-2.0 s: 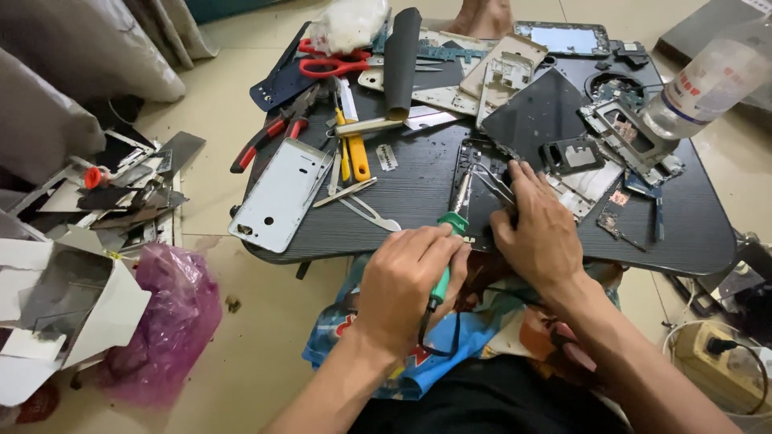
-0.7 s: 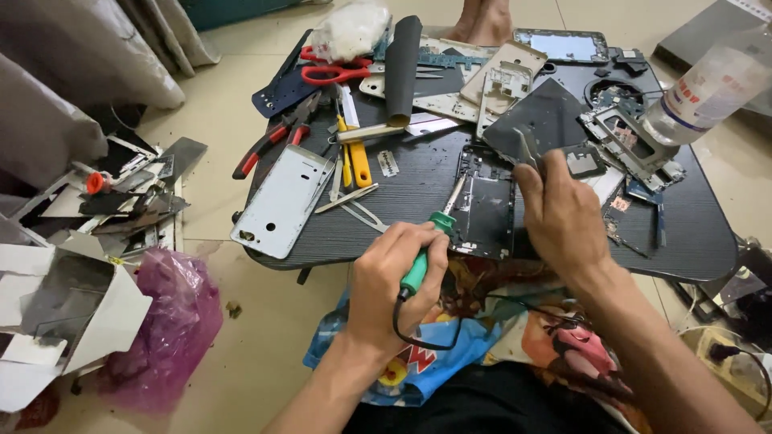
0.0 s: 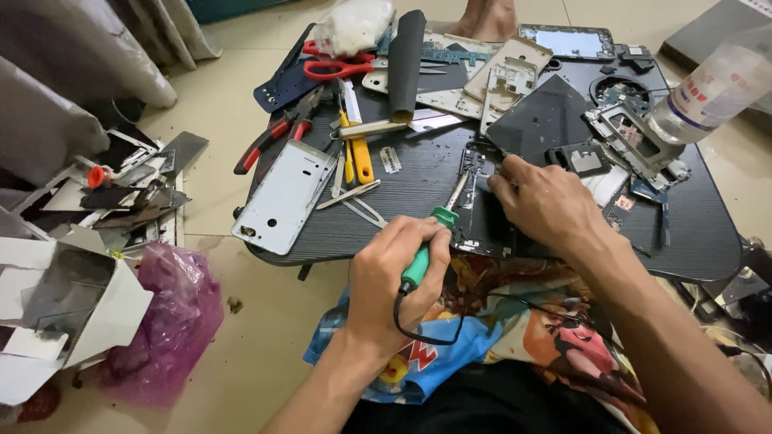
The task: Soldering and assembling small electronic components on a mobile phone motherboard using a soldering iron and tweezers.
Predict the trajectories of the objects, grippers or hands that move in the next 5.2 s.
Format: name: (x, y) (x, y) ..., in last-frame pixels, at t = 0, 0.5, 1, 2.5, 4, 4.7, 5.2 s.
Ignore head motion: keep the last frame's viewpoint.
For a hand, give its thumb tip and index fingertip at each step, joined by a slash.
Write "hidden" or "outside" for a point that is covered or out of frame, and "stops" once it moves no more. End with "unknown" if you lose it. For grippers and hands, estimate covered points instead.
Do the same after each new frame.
black phone chassis with motherboard: (484, 201) (480, 199) (479, 201) (472, 198) stops
left hand: (451, 234)/(447, 236) (452, 239)/(448, 242) (449, 238)/(446, 244) (456, 251)/(451, 244) (440, 254)/(442, 247) (441, 263)/(443, 253) (454, 255)/(447, 256)
right hand: (499, 178)/(507, 184) (493, 175)/(509, 187) (493, 174)/(504, 188) (496, 211)/(501, 201) (491, 210)/(503, 194) (491, 209)/(502, 187) (490, 209)/(498, 198)

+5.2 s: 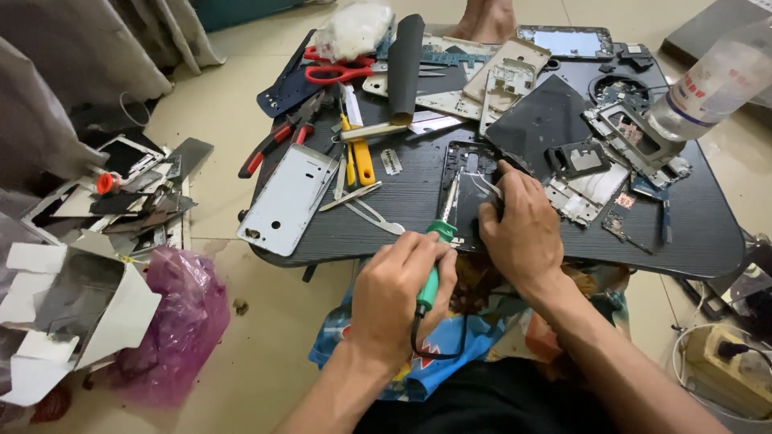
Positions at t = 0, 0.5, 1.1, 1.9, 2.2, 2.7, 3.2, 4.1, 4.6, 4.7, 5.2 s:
right hand: (490, 207)/(498, 197) (491, 206)/(501, 179) (492, 208)/(502, 193) (491, 209)/(502, 197) (494, 207)/(503, 189) (492, 208)/(503, 189) (491, 206)/(503, 195) (491, 206)/(501, 185) (490, 206)/(501, 189) stops

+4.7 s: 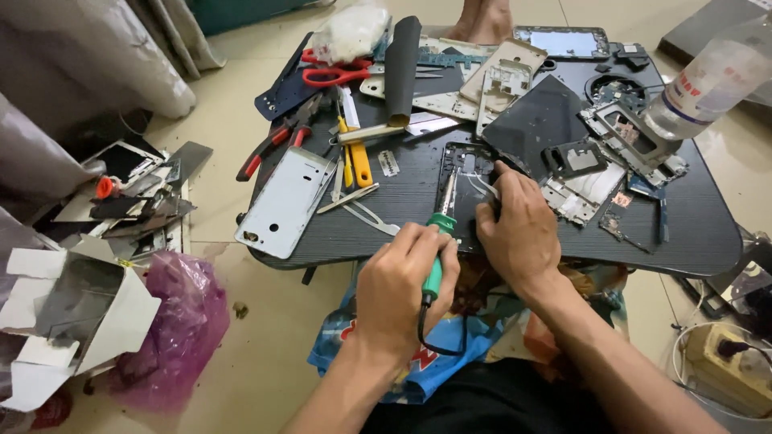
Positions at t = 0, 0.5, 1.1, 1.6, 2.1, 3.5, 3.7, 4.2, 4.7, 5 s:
green-handled soldering iron: (442, 225) (441, 229) (444, 226) (444, 226) (475, 198) (686, 165) stops
curved metal tweezers: (485, 187) (486, 186) (485, 187) (488, 188) (541, 186) hidden (450, 195) (429, 195) (458, 209) (460, 203)
black phone chassis with motherboard: (464, 198) (466, 197) (465, 198) (468, 197) (472, 177) (472, 177) (472, 177) (482, 200) (496, 208) (495, 206)
left hand: (446, 250)/(446, 242) (443, 253)/(445, 247) (448, 250)/(447, 244) (446, 253)/(447, 244) (496, 225)/(492, 221) (494, 211)/(491, 209) (449, 201)/(455, 202) (434, 197)/(428, 208) (450, 203)/(442, 222) (455, 205)/(436, 225)
right hand: (488, 207)/(498, 192) (491, 207)/(500, 192) (488, 209)/(500, 192) (490, 208)/(500, 189) (491, 193)/(499, 214) (464, 236)/(473, 215) (459, 237)/(463, 225) (464, 242)/(498, 182) (489, 252)/(513, 171) (479, 232)/(517, 179)

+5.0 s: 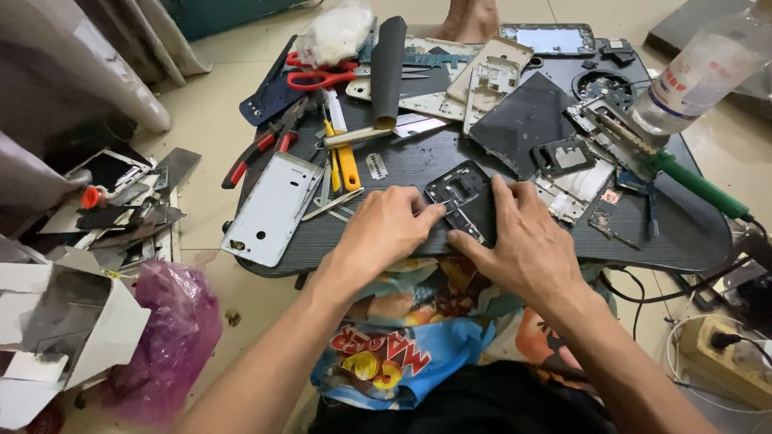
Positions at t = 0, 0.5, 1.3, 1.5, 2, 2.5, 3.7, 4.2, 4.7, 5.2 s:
curved metal tweezers: (442, 207) (437, 202) (442, 205) (441, 201) (433, 201) (429, 205) (429, 203) (429, 200) (429, 204) (425, 206)
left hand: (437, 209)/(419, 230) (435, 206)/(423, 213) (441, 211)/(425, 216) (441, 200)/(424, 206) (440, 207)/(420, 214) (439, 209)/(416, 221) (429, 206)/(416, 210) (430, 202)/(413, 215) stops
right hand: (462, 235)/(499, 181) (455, 227)/(500, 178) (452, 220)/(504, 172) (452, 223)/(502, 172) (453, 224)/(499, 172) (452, 222)/(498, 174) (451, 228)/(492, 171) (450, 231)/(491, 173) stops

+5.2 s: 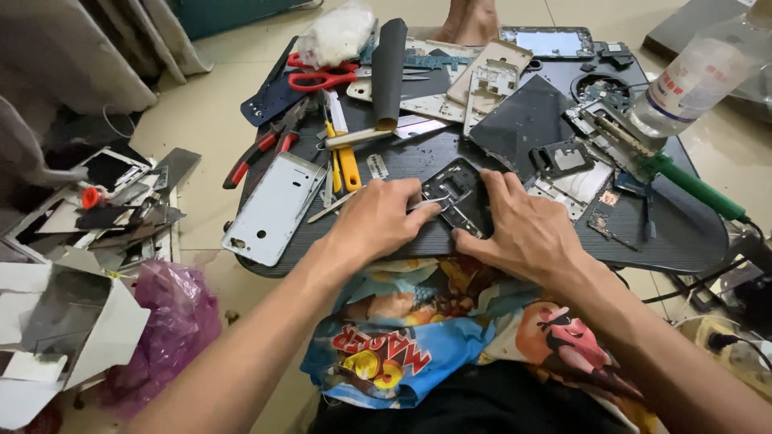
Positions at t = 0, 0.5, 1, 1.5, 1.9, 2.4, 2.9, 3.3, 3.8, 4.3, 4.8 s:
curved metal tweezers: (426, 203) (433, 198) (430, 194) (436, 197) (440, 193) (434, 189) (438, 188) (440, 181) (427, 199) (416, 196) (406, 193)
black phone chassis with motherboard: (469, 206) (470, 204) (468, 203) (469, 201) (467, 201) (467, 199) (469, 198) (463, 204) (464, 203) (467, 200) (477, 228)
left hand: (432, 210)/(413, 216) (439, 204)/(424, 214) (438, 201)/(419, 209) (443, 202)/(426, 211) (440, 197)/(426, 200) (439, 196)/(419, 208) (444, 195)/(426, 199) (435, 190)/(424, 183) (433, 206)/(415, 214) (423, 181)/(398, 197) (408, 199)/(391, 195)
right hand: (448, 231)/(490, 173) (449, 227)/(490, 172) (448, 228)/(489, 171) (451, 225)/(490, 170) (450, 225)/(491, 173) (448, 224)/(495, 171) (451, 220)/(497, 170) (446, 231)/(485, 175) (440, 229)/(487, 171) (449, 215)/(491, 180) (458, 197)/(503, 196)

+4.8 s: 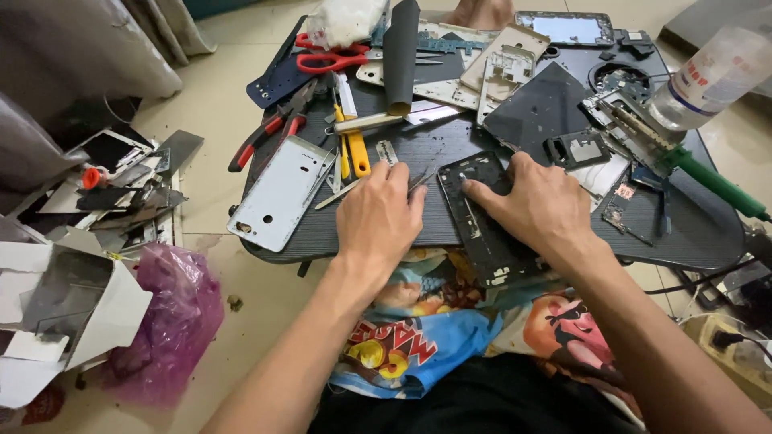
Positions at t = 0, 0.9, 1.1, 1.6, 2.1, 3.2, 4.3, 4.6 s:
curved metal tweezers: (417, 183) (432, 169) stops
slim metal craft knife: (338, 195) (338, 195) (356, 184) (357, 167) hidden (449, 197) (458, 195) (456, 191)
left hand: (419, 189)/(402, 185) (340, 167)/(335, 167) (355, 185)/(341, 176) (352, 172)/(355, 168) (439, 193)/(432, 200) (440, 202)/(434, 208) (453, 196)/(454, 197) (450, 195)/(451, 195)
right hand: (470, 189)/(517, 189) (481, 184)/(511, 177) (464, 186)/(506, 176) (488, 178)/(501, 173) (490, 183)/(496, 181) (481, 185)/(488, 190) (487, 197)/(490, 188) (486, 194)/(491, 186)

